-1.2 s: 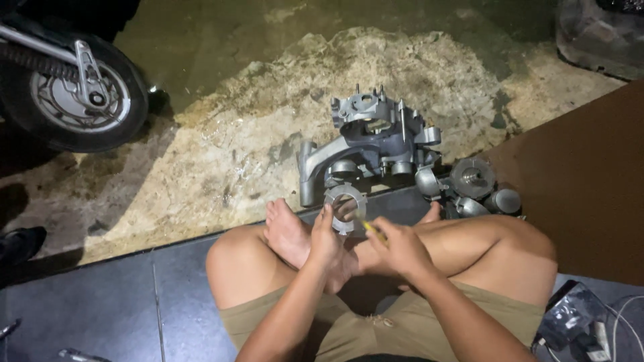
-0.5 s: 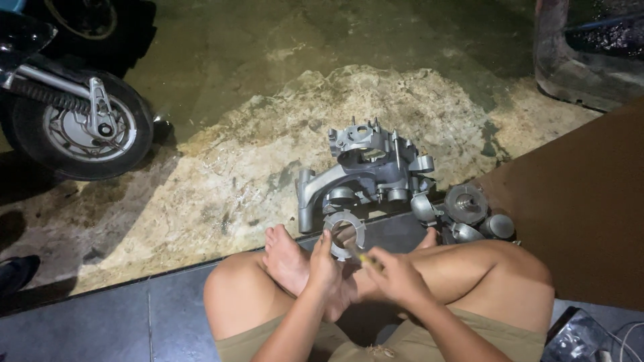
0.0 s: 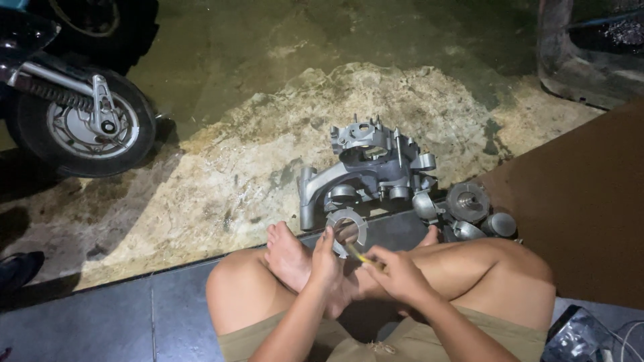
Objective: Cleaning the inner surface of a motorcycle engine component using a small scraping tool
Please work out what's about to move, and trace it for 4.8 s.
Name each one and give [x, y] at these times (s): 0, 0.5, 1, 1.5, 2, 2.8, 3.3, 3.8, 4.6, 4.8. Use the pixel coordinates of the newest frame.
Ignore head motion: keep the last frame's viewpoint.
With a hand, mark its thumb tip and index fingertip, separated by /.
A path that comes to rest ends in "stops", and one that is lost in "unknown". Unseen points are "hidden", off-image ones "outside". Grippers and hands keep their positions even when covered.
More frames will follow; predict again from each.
small yellow-handled scraping tool: [362, 257] [366, 254] [371, 248] [376, 244] [372, 244] [371, 246] [364, 252] [362, 258] [360, 257] [368, 252]
right hand: [368, 261]/[370, 261] [369, 262]/[368, 256] [372, 260]/[371, 252] [375, 257]/[374, 248] [372, 256]/[370, 249] [374, 255]/[372, 247] [369, 261]/[368, 252] stops

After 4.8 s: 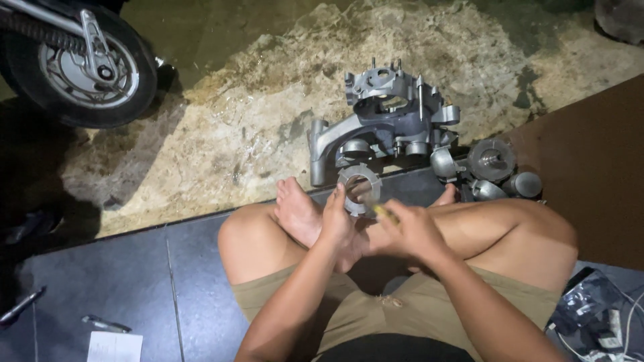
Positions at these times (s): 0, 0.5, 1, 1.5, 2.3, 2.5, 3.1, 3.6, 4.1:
small yellow-handled scraping tool: [380, 211] [386, 205] [391, 199] [390, 203] [391, 203] [385, 209] [389, 203] [392, 203] [388, 207]

